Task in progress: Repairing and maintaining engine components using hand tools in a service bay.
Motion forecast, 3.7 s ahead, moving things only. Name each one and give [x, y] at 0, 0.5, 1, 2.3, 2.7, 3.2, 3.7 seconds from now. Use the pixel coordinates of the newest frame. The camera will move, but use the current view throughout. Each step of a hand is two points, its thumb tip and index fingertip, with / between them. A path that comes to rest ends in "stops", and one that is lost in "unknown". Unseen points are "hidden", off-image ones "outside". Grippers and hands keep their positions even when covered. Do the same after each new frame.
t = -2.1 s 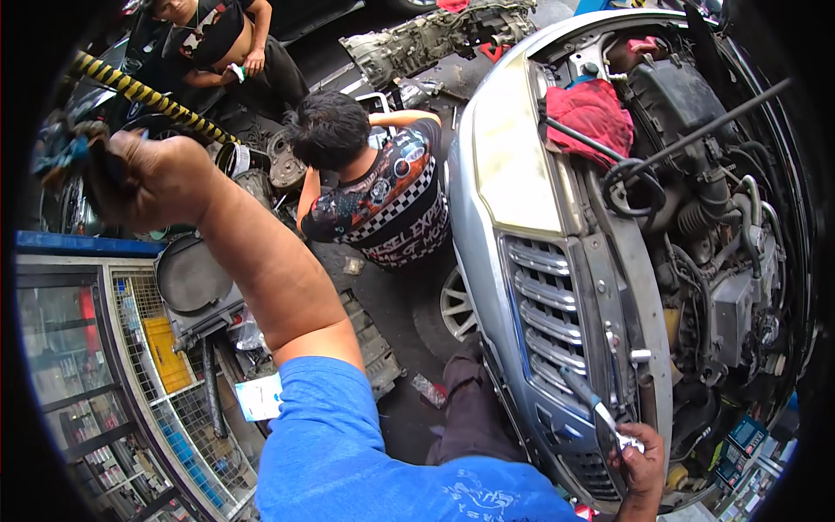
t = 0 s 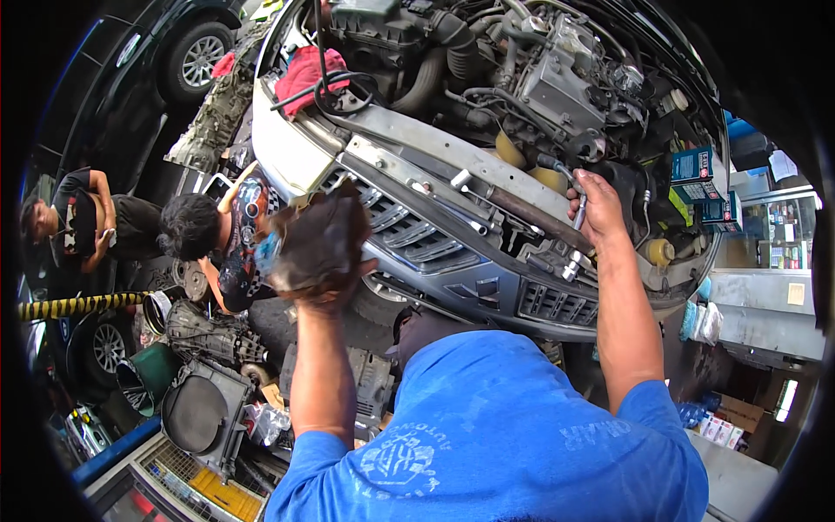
dirty brown and blue rag: [317, 243] [400, 245] [434, 176] [408, 150] [412, 152] [407, 149] [402, 150]
metal hand tool with blue-gray end: [578, 198] [566, 186] [571, 191] [570, 195] [573, 197] [569, 196] [567, 193]
left hand: [381, 264]/[346, 206] [410, 251]/[409, 222] [373, 177]/[432, 162] [476, 143]/[457, 136] stops
right hand: [578, 169]/[571, 172] [557, 153]/[554, 163] [570, 166]/[564, 170] [573, 176]/[566, 179] [575, 178]/[569, 181] stops

